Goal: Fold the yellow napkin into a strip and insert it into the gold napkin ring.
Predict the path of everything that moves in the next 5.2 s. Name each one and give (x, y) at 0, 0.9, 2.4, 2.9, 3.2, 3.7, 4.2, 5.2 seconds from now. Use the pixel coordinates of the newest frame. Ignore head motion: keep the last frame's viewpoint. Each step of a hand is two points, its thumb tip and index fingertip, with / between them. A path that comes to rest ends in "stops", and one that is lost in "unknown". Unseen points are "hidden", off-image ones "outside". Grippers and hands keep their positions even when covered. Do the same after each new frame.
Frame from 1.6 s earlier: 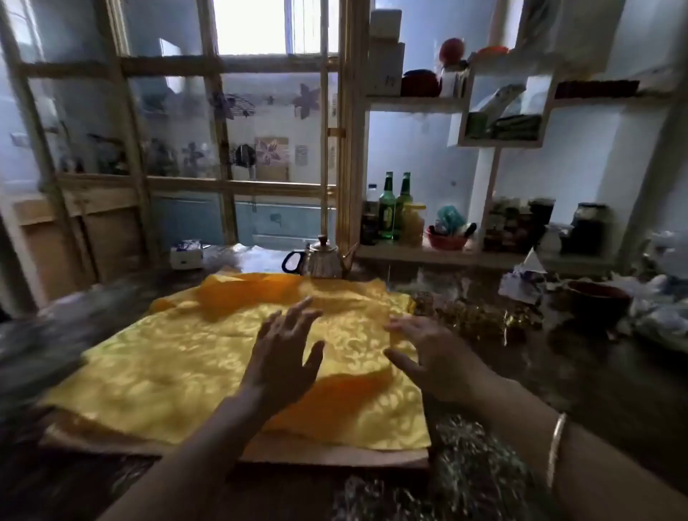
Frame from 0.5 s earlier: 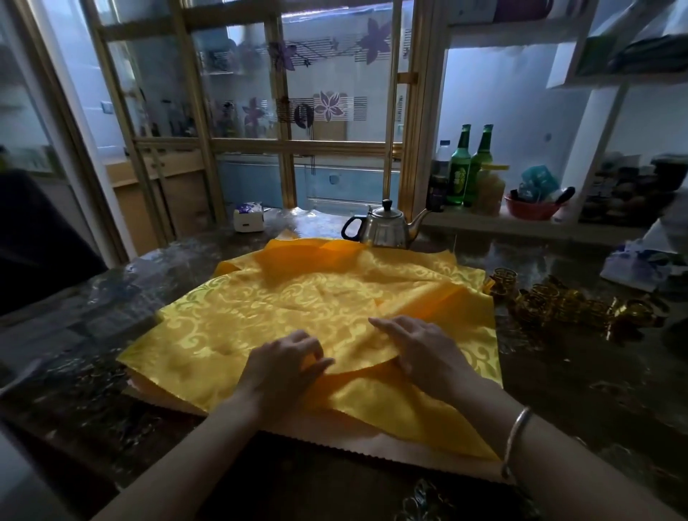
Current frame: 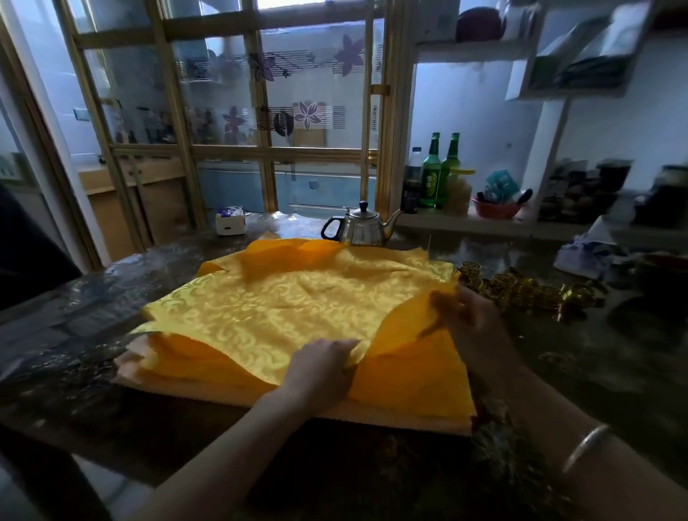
yellow patterned napkin: (317, 322) (389, 520) (543, 444) (501, 418) (504, 417) (505, 421) (570, 444) (513, 403)
left hand: (357, 360)/(367, 341) (301, 417)/(304, 422) (493, 391)/(467, 374) (452, 368)/(436, 355) (424, 379)/(407, 361) (404, 364)/(398, 363) (542, 435)/(506, 387) (487, 329)/(482, 324)
right hand: (435, 291)/(429, 303) (353, 383)/(368, 384) (553, 344)/(562, 343) (501, 330)/(521, 322) (540, 340)/(554, 355) (551, 338)/(565, 325) (581, 407)/(587, 379) (527, 337)/(525, 331)

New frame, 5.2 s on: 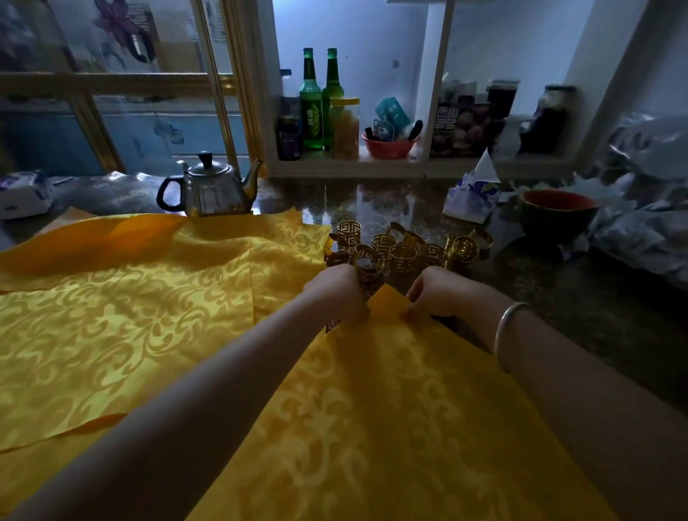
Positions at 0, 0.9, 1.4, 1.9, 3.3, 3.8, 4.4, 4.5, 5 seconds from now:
yellow patterned napkin: (376, 419) (391, 447) (394, 446) (400, 450) (394, 479) (390, 481) (388, 492) (389, 491) (400, 502)
left hand: (361, 310)/(356, 304) (378, 318)/(366, 310) (377, 315)/(381, 310) (377, 318)/(385, 322) (389, 349)/(390, 343) (376, 369)/(372, 355) (370, 379)/(379, 374) (372, 379)/(382, 373) (377, 393)/(388, 386)
right hand: (404, 314)/(403, 304) (407, 320)/(406, 312) (402, 321)/(401, 311) (405, 335)/(403, 317) (409, 363)/(409, 355) (408, 369)/(400, 356) (412, 381)/(407, 372) (411, 384)/(408, 373) (411, 398)/(405, 379)

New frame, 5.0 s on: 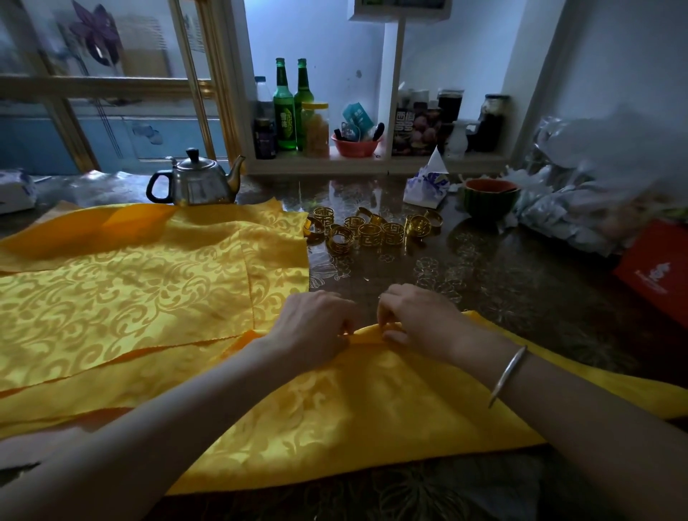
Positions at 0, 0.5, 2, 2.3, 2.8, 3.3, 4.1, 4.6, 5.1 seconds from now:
yellow patterned napkin: (371, 397) (373, 399) (382, 412) (381, 420) (372, 418) (375, 411) (379, 427) (375, 441) (369, 451)
left hand: (351, 322)/(359, 318) (346, 341)/(347, 326) (351, 358)/(363, 353) (355, 378)/(358, 382) (354, 394)/(358, 375) (348, 385)/(351, 383) (356, 410)/(358, 398) (344, 417)/(360, 401) (329, 460)/(324, 419)
right hand: (377, 326)/(372, 314) (382, 337)/(387, 336) (394, 371)/(388, 357) (395, 383)/(400, 373) (390, 383)/(373, 361) (388, 370)/(388, 360) (396, 398)/(391, 386) (404, 430)/(400, 411) (409, 442)/(402, 416)

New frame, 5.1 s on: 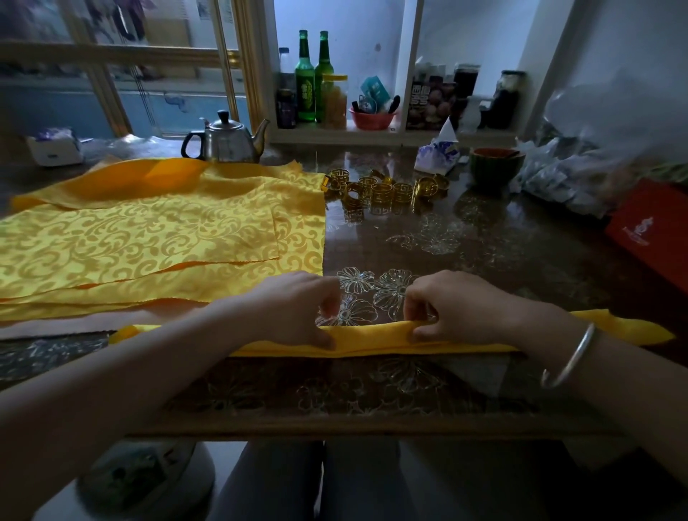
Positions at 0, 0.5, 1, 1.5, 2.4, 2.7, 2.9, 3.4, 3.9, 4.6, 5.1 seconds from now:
yellow patterned napkin: (371, 338) (372, 348) (374, 350) (371, 257) (374, 272) (384, 266) (379, 269) (379, 264) (380, 268) (389, 269) (387, 268)
gold napkin ring: (353, 196) (353, 196) (353, 196) (353, 196) (353, 196) (353, 196) (353, 196) (353, 194) (383, 200) (462, 297) (492, 335)
left hand: (339, 342)/(337, 313) (331, 364)/(331, 344) (307, 357)/(305, 343) (300, 292)/(301, 293) (359, 257)/(359, 253) (366, 251)/(363, 246) (362, 252)/(348, 241) (367, 255)/(365, 249) (366, 248)/(372, 247) (386, 296)/(417, 280) (422, 299)/(431, 282)
right hand: (404, 332)/(399, 316) (418, 349)/(411, 336) (432, 360)/(421, 340) (416, 268)/(413, 270) (398, 240)/(402, 243) (401, 243)/(403, 246) (398, 235)/(408, 243) (355, 196)/(352, 181) (381, 206)/(386, 204) (453, 310)/(469, 269) (472, 349)/(494, 299)

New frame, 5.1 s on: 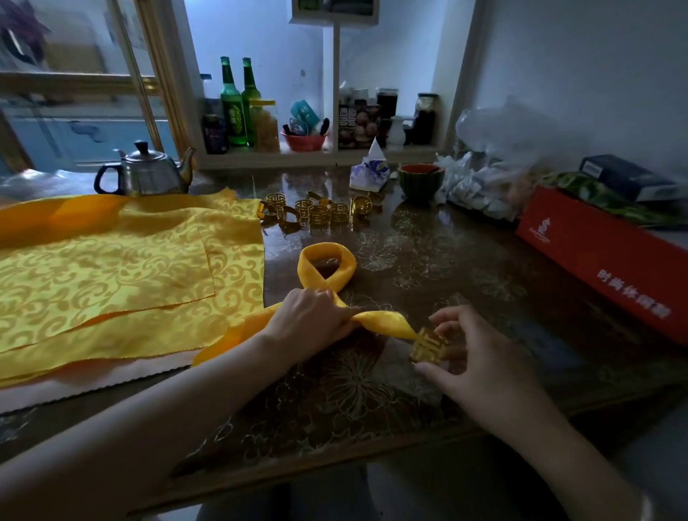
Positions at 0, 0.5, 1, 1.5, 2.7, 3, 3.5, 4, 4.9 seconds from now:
yellow patterned napkin: (328, 292) (328, 297) (325, 286) (325, 283) (327, 281) (326, 278) (331, 276) (328, 279) (328, 296)
gold napkin ring: (429, 347) (379, 319) (346, 309) (349, 289) (352, 266) (351, 262) (351, 265) (362, 271) (350, 287)
left hand: (364, 320)/(372, 300) (358, 320)/(365, 291) (327, 298)/(328, 287) (327, 303)/(313, 239) (332, 306)/(321, 253) (332, 305)/(322, 249) (333, 288)/(330, 264) (332, 285)/(335, 265) (338, 298)/(336, 264)
right hand: (412, 364)/(426, 313) (368, 331)/(379, 286) (339, 315)/(351, 299) (345, 301)/(342, 267) (346, 281)/(342, 263) (342, 279)/(340, 258) (348, 284)/(343, 259) (353, 289)/(362, 256) (342, 306)/(343, 269)

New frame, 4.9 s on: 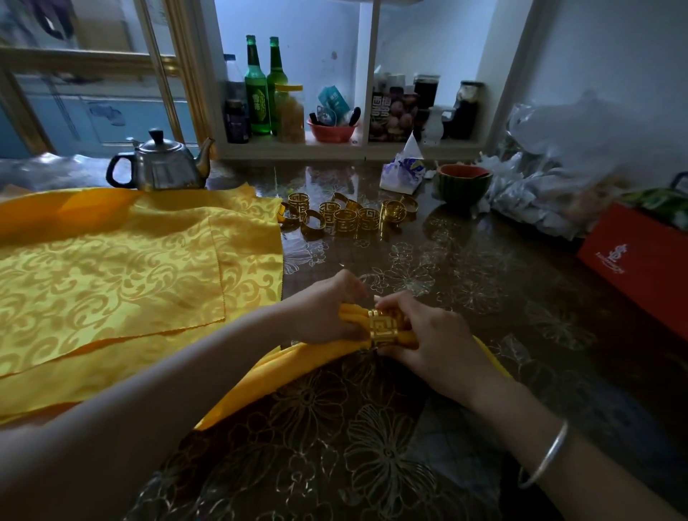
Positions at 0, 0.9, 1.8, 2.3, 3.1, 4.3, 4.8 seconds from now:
yellow patterned napkin: (355, 331) (358, 334) (379, 333) (375, 330) (374, 332) (396, 328) (392, 312)
gold napkin ring: (384, 328) (381, 329) (372, 322) (376, 321) (378, 324) (381, 319) (393, 306)
left hand: (367, 333)/(365, 289) (377, 357)/(382, 311) (381, 344)/(376, 304) (360, 310)/(350, 310) (348, 315)/(336, 315) (394, 338)/(388, 298) (381, 315)/(386, 285)
right hand: (372, 347)/(375, 301) (392, 333)/(383, 318) (391, 298)/(397, 304) (392, 306)/(397, 299) (399, 315)/(400, 302) (401, 348)/(416, 338) (406, 318)/(399, 288)

